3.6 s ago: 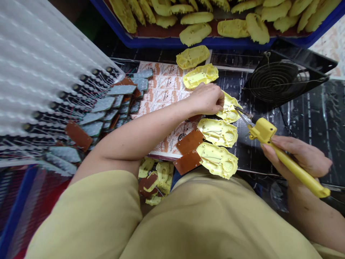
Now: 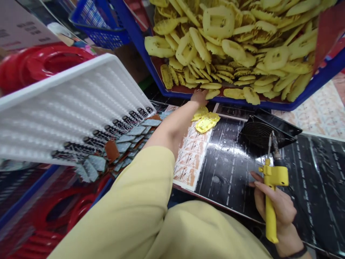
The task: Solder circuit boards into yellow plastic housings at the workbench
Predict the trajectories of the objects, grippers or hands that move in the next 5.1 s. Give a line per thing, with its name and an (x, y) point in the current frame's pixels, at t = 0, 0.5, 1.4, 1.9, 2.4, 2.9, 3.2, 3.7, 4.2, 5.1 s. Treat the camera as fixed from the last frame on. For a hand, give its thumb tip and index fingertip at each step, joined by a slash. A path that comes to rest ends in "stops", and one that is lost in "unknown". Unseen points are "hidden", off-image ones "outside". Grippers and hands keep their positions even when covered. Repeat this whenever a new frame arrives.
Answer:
yellow soldering gun: (273, 189) (271, 188) (254, 181) (250, 177) (246, 185) (259, 186) (259, 184) (246, 183) (248, 185) (255, 186)
yellow plastic housing: (208, 122) (208, 122) (218, 144) (210, 159) (217, 158) stops
yellow plastic housing: (199, 114) (199, 114) (199, 114) (199, 114) (199, 114) (199, 114) (199, 114) (199, 114) (215, 140) (212, 140)
yellow plastic housing: (212, 94) (177, 102) (233, 163) (233, 171) (224, 180) (225, 176) (226, 174) (224, 179) (223, 185) (227, 186)
yellow plastic housing: (211, 86) (211, 86) (211, 86) (211, 86) (211, 86) (211, 88) (208, 90) (207, 117) (213, 122) (210, 123)
yellow plastic housing: hidden hidden hidden hidden hidden hidden hidden (176, 109) (174, 132) (208, 99)
left hand: (208, 102)/(207, 90) (180, 96)/(184, 95) (216, 140)/(218, 123) (195, 158)/(209, 162) (207, 146)/(207, 156) (216, 92)/(221, 86) (206, 92)/(209, 77) (205, 120)/(207, 115) (217, 130)/(216, 118) (206, 105)/(204, 102)
right hand: (255, 183)/(256, 176) (253, 183)/(250, 177) (237, 182)/(235, 176) (237, 179)/(237, 174) (232, 186)/(230, 183) (244, 184)/(239, 178) (245, 184)/(239, 179) (230, 186)/(231, 178) (229, 191)/(230, 181) (239, 187)/(236, 179)

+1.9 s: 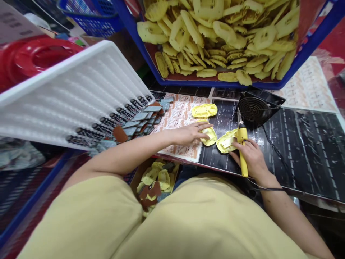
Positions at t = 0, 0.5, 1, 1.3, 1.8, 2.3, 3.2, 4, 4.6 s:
yellow soldering gun: (243, 145) (239, 152) (250, 153) (250, 150) (239, 151) (241, 152) (247, 152) (244, 152) (238, 157)
yellow plastic housing: (204, 111) (204, 111) (204, 111) (204, 111) (204, 111) (211, 120) (208, 120) stops
yellow plastic housing: (227, 141) (221, 147) (223, 140) (223, 137) (220, 145) (218, 152) (220, 152) (219, 157) (213, 156)
yellow plastic housing: (206, 73) (206, 73) (205, 74) (202, 75) (203, 101) (208, 105) stops
yellow plastic housing: hidden hidden hidden hidden (173, 95) (174, 117) (203, 84) (205, 94) (205, 94)
left hand: (194, 138)/(208, 141) (204, 127)/(205, 135) (210, 77)/(214, 72) (200, 77)/(202, 63) (202, 105)/(202, 100) (213, 112)/(212, 102) (201, 90)/(199, 88) (129, 106)/(140, 104) (139, 94)/(141, 96)
right hand: (232, 149)/(231, 145) (228, 155)/(226, 151) (239, 154)/(233, 148) (239, 154)/(233, 147) (226, 155)/(226, 148) (226, 160)/(226, 151) (234, 157)/(231, 148) (232, 159)/(230, 148) (228, 164)/(225, 156)

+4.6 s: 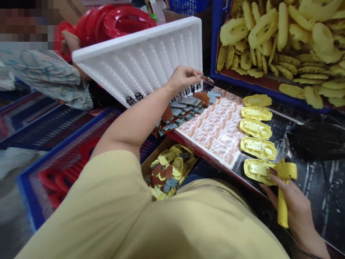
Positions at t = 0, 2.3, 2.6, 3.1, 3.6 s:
yellow soldering gun: (284, 183) (321, 237) (315, 231) (319, 229) (327, 235)
left hand: (199, 79)/(199, 82) (249, 161)/(246, 164) stops
right hand: (265, 184)/(268, 175) (296, 224)/(311, 220) (289, 214)/(300, 222) (303, 226)/(300, 218) (305, 227)/(313, 218)

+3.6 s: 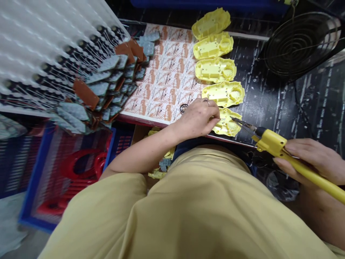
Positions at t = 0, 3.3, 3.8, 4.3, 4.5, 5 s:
yellow soldering gun: (291, 157) hidden (253, 86) (250, 91) (252, 89) (263, 97)
brown circuit board: hidden hidden hidden (66, 94) (62, 100) (186, 111)
left hand: (216, 117)/(217, 121) (87, 68)/(84, 71) unknown

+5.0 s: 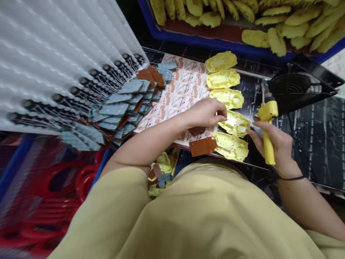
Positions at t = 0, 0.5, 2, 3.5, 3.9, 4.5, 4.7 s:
yellow soldering gun: (268, 126) (304, 167) (288, 161) hidden hidden (260, 102) (261, 106)
yellow plastic housing: (234, 123) (233, 124) (237, 124) (238, 128) stops
brown circuit board: (197, 130) (203, 135) hidden hidden (208, 129) stops
brown circuit board: hidden hidden hidden hidden hidden (136, 76) (145, 82)
left hand: (219, 119)/(222, 121) (222, 122)/(225, 123) (225, 119)/(227, 121) (230, 120)/(233, 125) (125, 80)/(129, 88) (112, 69)/(111, 71) (136, 68)/(130, 74)
right hand: (248, 130)/(250, 125) (284, 159)/(303, 147) (268, 155)/(281, 151) unknown

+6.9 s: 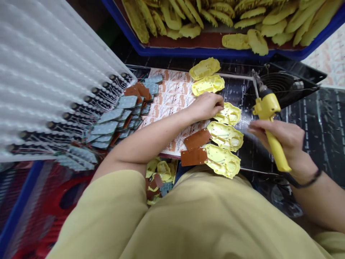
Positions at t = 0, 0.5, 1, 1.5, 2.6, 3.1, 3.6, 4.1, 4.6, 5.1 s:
yellow soldering gun: (271, 126) (273, 149) (264, 147) (265, 147) (272, 138) (271, 138) (282, 144) (294, 151) (241, 157) (184, 165)
yellow plastic housing: (225, 135) (225, 135) (225, 135) (225, 135) (225, 135) (225, 135) (225, 135) (225, 135) (223, 140) (160, 169)
yellow plastic housing: (226, 114) (226, 114) (227, 113) (227, 113) (226, 113) (227, 113) (225, 113) (227, 113) (224, 112) (160, 139)
yellow plastic housing: (222, 160) (222, 160) (222, 160) (222, 160) (222, 160) (222, 160) (222, 160) (222, 160) (221, 160) (173, 174)
brown circuit board: (194, 157) (194, 157) (194, 157) (194, 157) (194, 157) (194, 157) (194, 157) (194, 157) (194, 159) (147, 174)
brown circuit board: (197, 140) (197, 140) (197, 140) (197, 140) (197, 140) (197, 140) (197, 140) (197, 140) (198, 143) (127, 188)
left hand: (217, 109)/(221, 111) (216, 112)/(218, 114) (217, 111)/(218, 112) (216, 111)/(218, 112) (218, 111)/(220, 113) (218, 111)/(220, 111) (218, 111)/(220, 111) (219, 112)/(222, 107) (216, 120)/(219, 104) (159, 150)/(158, 129)
right hand: (247, 131)/(246, 119) (256, 146)/(266, 139) (249, 144)/(256, 147) (249, 143)/(256, 147) (256, 137)/(264, 131) (254, 138)/(262, 137) unknown

